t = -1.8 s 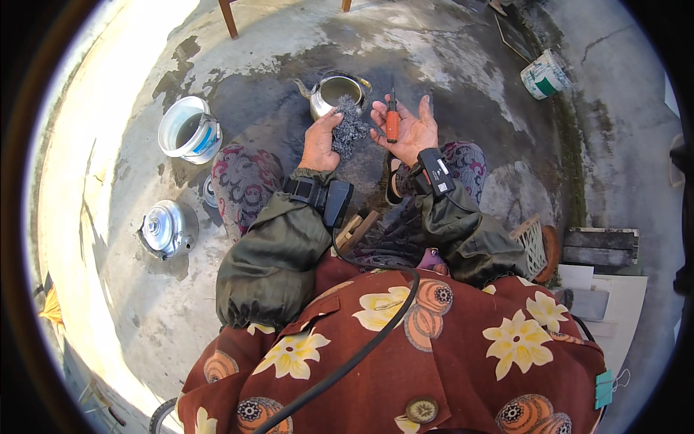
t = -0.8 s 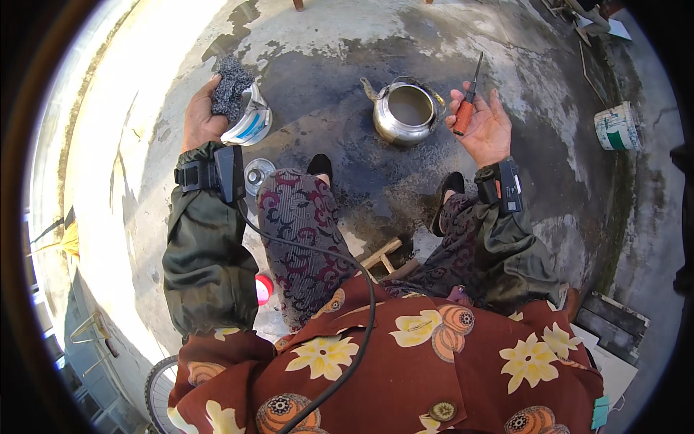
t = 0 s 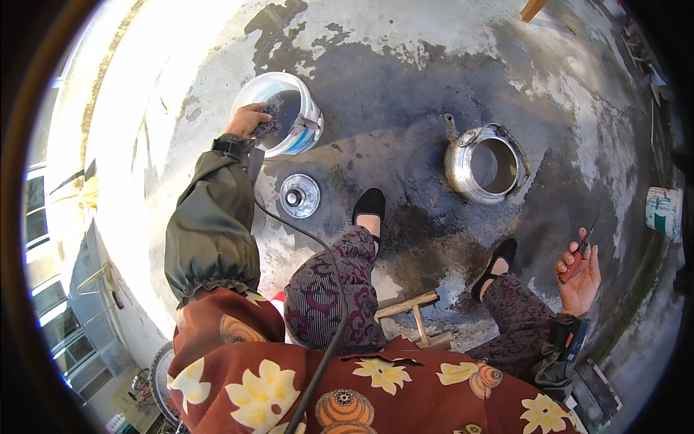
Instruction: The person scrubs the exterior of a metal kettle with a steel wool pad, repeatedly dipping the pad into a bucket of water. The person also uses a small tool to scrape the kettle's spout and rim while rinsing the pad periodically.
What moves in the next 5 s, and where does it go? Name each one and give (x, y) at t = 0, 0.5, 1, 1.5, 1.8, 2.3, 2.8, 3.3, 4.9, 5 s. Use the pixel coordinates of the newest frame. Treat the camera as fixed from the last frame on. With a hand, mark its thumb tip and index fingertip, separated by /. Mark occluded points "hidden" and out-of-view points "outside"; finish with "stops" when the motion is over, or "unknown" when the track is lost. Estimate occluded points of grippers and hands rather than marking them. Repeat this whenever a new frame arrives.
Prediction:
steel wool pad: (267, 119) (287, 106) (328, 83) (578, 252) (580, 265) (556, 207) (476, 190) (488, 194) (307, 283) (306, 288)
orange-handled screwdriver: (579, 252) (566, 231) (559, 225) (590, 208) (585, 182) (570, 217) (487, 235) (486, 227) (526, 245) (526, 243)
left hand: (269, 116)/(269, 105) (271, 149)/(285, 142) (311, 97)/(332, 60) (566, 251)/(587, 246) (568, 267)/(595, 260) (544, 216)/(559, 192) (469, 199)/(468, 179) (480, 205)/(477, 189) (299, 291)/(301, 274) (298, 298)/(300, 282)
right hand: (597, 249)/(584, 229) (581, 227)/(565, 214) (587, 222)/(561, 209) (589, 210)/(577, 209) (582, 184)/(566, 187) (580, 215)/(571, 202) (489, 237)/(487, 225) (489, 231)/(486, 222) (526, 240)/(524, 224) (525, 240)/(524, 223)

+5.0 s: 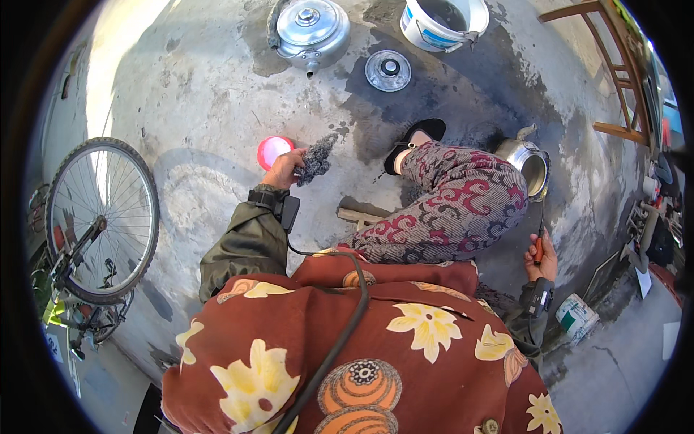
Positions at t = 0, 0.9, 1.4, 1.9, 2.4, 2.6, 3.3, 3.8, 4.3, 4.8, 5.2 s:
steel wool pad: (316, 158) (290, 145) (274, 137) (568, 171) (518, 199) stops
orange-handled screwdriver: (539, 239) (541, 258) (526, 254) (519, 269) (514, 232) (510, 216) (508, 208) (506, 216) (505, 207) stops
left hand: (301, 162)/(311, 149) (285, 145)/(281, 150) (255, 142)/(270, 124) (567, 168)/(575, 160) (513, 194)/(520, 188) (509, 193)/(518, 186) (508, 193)/(513, 185) (511, 189)/(516, 183) (514, 189)/(519, 184) (515, 192)/(521, 187) (511, 188)/(521, 192)
right hand: (544, 235)/(542, 226) (547, 254)/(545, 246) (533, 252)/(533, 240) (528, 271)/(528, 259) (512, 235)/(512, 230) (510, 216)/(511, 213) (504, 210)/(511, 208) (501, 220)/(508, 217) (502, 208)/(508, 206) (501, 212)/(508, 212) (502, 205)/(509, 206)

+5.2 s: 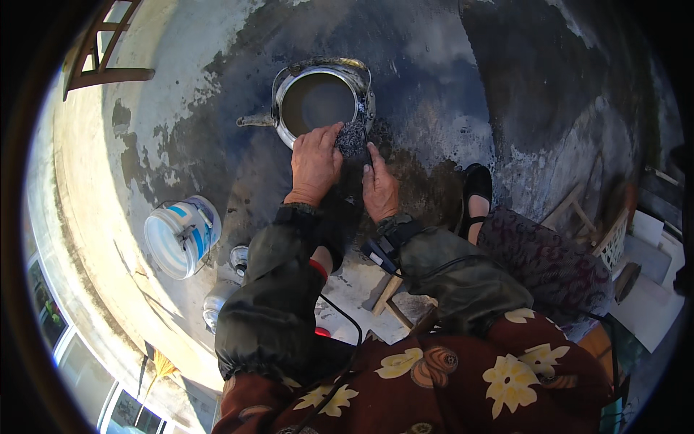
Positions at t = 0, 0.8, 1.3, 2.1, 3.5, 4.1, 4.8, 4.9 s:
steel wool pad: (351, 139) (356, 132) (353, 129) (353, 131) (353, 157) stops
orange-handled screwdriver: (369, 149) (372, 140) (365, 130) (367, 136) (366, 143) (370, 146) (373, 151) (376, 158)
open metal kettle without lid: (321, 106) (321, 106) (321, 106) (321, 106) (314, 141) (318, 138) stops
left hand: (335, 147)/(341, 124) (338, 145)/(340, 126) (337, 144)/(339, 126) (338, 145)/(339, 125) (343, 177)/(336, 155) (293, 158)/(281, 180) (296, 161)/(283, 174) (295, 160)/(282, 174)
right hand: (366, 158)/(372, 134) (373, 160)/(377, 136) (365, 153)/(371, 130) (365, 151)/(368, 128) (377, 163)/(366, 142) (377, 165)/(370, 141) (381, 174)/(376, 149) (383, 179)/(378, 153)

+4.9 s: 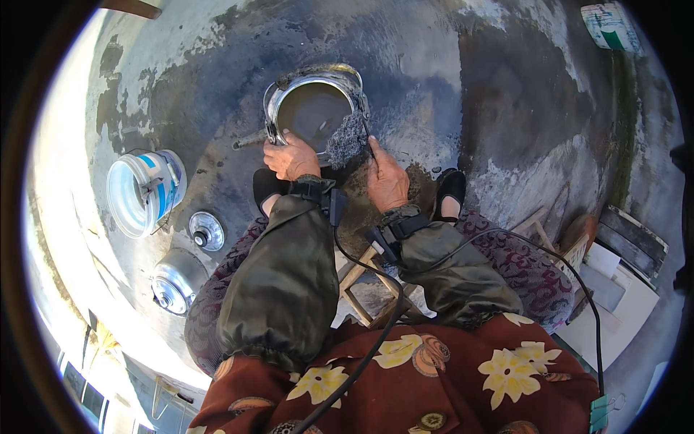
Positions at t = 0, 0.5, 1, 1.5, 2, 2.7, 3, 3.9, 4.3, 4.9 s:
orange-handled screwdriver: (370, 143) (364, 125) (363, 119) (362, 134) (362, 120) (367, 143) (366, 138) stops
right hand: (372, 164)/(373, 138) (365, 146)/(366, 122) (369, 147)/(366, 122) (360, 150)/(364, 128) (370, 144)/(364, 121) (370, 155)/(367, 132) (369, 161)/(370, 138) (362, 148)/(364, 126) (367, 153)/(368, 128) (370, 160)/(369, 134)

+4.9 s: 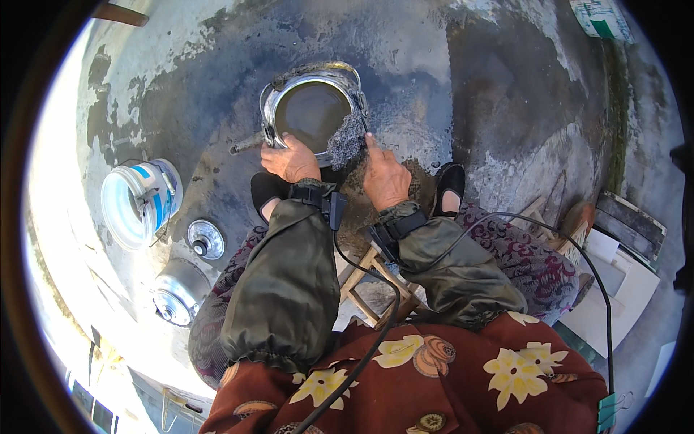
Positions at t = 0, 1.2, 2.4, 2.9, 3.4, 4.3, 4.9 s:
orange-handled screwdriver: (367, 133) (369, 139) (359, 123) (368, 135) (361, 124) stops
open metal kettle without lid: (313, 115) (312, 113) (304, 115) (308, 115) (308, 116) (301, 118) (298, 118)
right hand: (371, 158)/(368, 131) (372, 156)/(373, 137) (361, 152)/(362, 129) (370, 159)/(371, 136) (365, 145)/(364, 121) (368, 142)/(363, 124) (371, 141)/(365, 120)

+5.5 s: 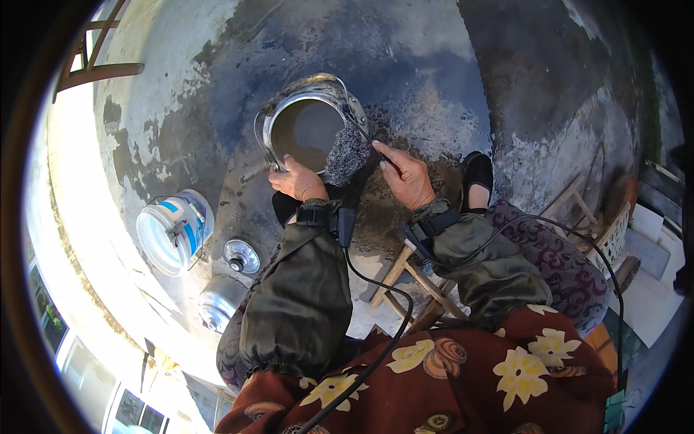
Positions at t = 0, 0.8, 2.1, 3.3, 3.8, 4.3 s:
steel wool pad: (347, 154) (346, 158) (362, 156) (364, 148) stops
orange-handled screwdriver: (372, 143) (369, 144) (376, 152) (369, 142) (361, 132) (369, 146)
right hand: (383, 166)/(376, 144) (376, 160)/(370, 139) (384, 169)/(378, 148) (381, 169)/(372, 146) (369, 155)/(364, 132) (373, 162)/(368, 137)

